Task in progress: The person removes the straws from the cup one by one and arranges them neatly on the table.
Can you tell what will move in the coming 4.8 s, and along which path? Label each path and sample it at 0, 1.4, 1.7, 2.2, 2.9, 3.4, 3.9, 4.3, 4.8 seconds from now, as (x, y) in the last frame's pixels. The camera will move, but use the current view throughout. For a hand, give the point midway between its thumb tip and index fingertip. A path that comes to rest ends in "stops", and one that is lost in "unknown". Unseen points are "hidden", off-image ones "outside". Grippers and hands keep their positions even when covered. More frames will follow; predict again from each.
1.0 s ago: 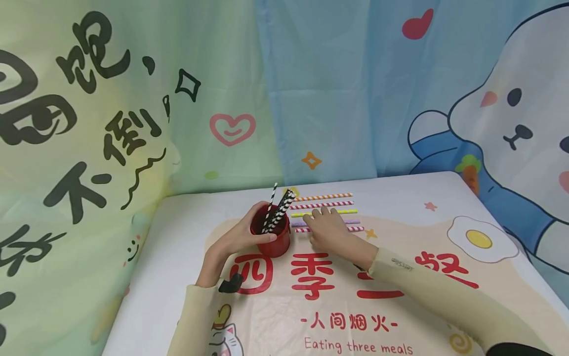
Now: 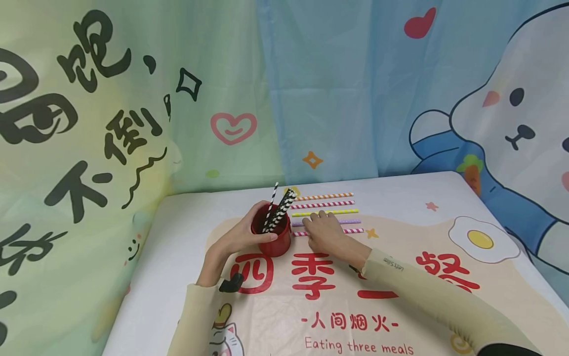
black and white banded straw: (280, 213) (280, 213) (280, 213) (280, 212) (284, 211) (292, 204) (302, 196) (319, 204) (328, 234)
right hand: (315, 228) (296, 212) (292, 211) (290, 209) (297, 203) (303, 199) (315, 190) (324, 202) (318, 230)

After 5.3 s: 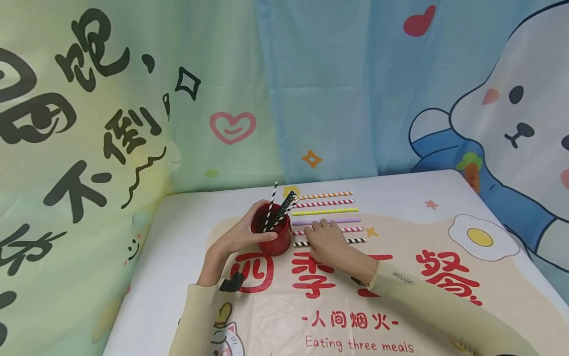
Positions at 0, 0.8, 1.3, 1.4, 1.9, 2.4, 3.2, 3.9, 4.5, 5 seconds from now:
black and white spiral-striped straw: hidden hidden hidden hidden (283, 216) (283, 215) (288, 210) (309, 193) (333, 189) (360, 185)
right hand: (316, 238) (316, 238) (317, 237) (316, 237) (303, 217) (294, 212) (300, 205) (323, 186) (335, 187) (350, 186)

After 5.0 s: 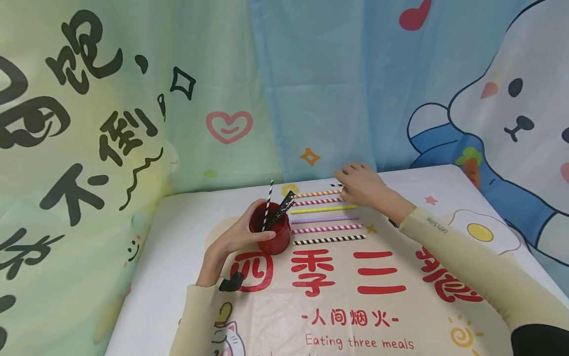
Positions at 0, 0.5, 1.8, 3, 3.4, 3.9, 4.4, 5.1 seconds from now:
black and white spiral-striped straw: (358, 183) (384, 184) stops
black straw with fine white pattern: hidden hidden hidden (281, 214) (281, 214) (282, 214) (284, 213) (296, 202)
right hand: (349, 183) (365, 184) (371, 186) (314, 209) (295, 213) (290, 213) (291, 213) (308, 197)

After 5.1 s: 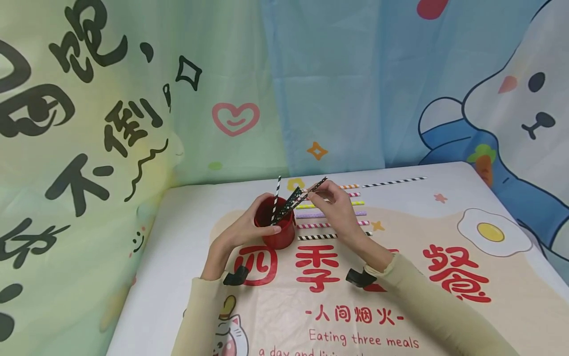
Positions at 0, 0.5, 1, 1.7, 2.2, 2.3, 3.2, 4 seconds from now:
black straw with fine white pattern: (302, 198) (330, 177) (344, 180) (361, 183) (395, 186) (399, 188) stops
right hand: (316, 193) (341, 174) (348, 172) (351, 185) (379, 188) (382, 189) (386, 192) (382, 189)

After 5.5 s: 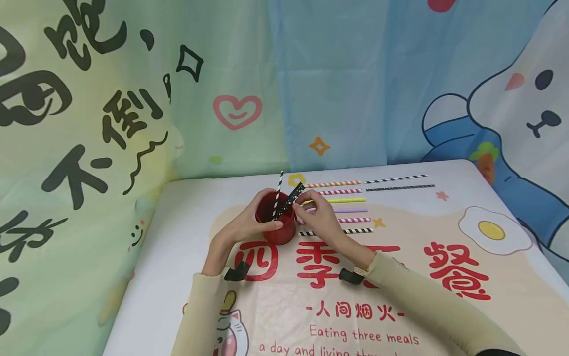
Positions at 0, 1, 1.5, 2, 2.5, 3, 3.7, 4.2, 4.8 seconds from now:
black straw with bold white marks: (289, 203) (290, 201) (301, 191) (322, 171) (350, 180) (375, 189) (401, 195) stops
right hand: (302, 204) (300, 200) (314, 187) (337, 164) (350, 178) (360, 189) (383, 192) (388, 195) (388, 194)

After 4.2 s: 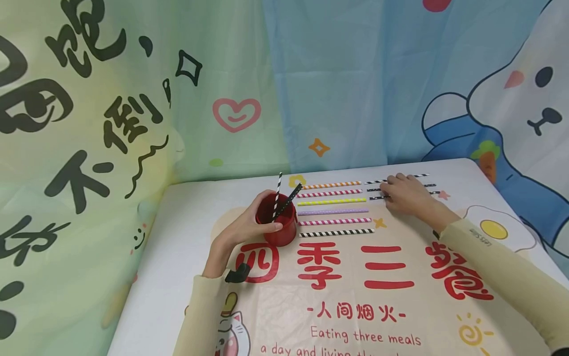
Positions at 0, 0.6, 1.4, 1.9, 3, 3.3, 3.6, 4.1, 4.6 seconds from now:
right hand: (389, 195) (389, 194) (374, 193) (338, 195) (297, 200) (296, 199) (295, 199) (295, 198) (304, 190)

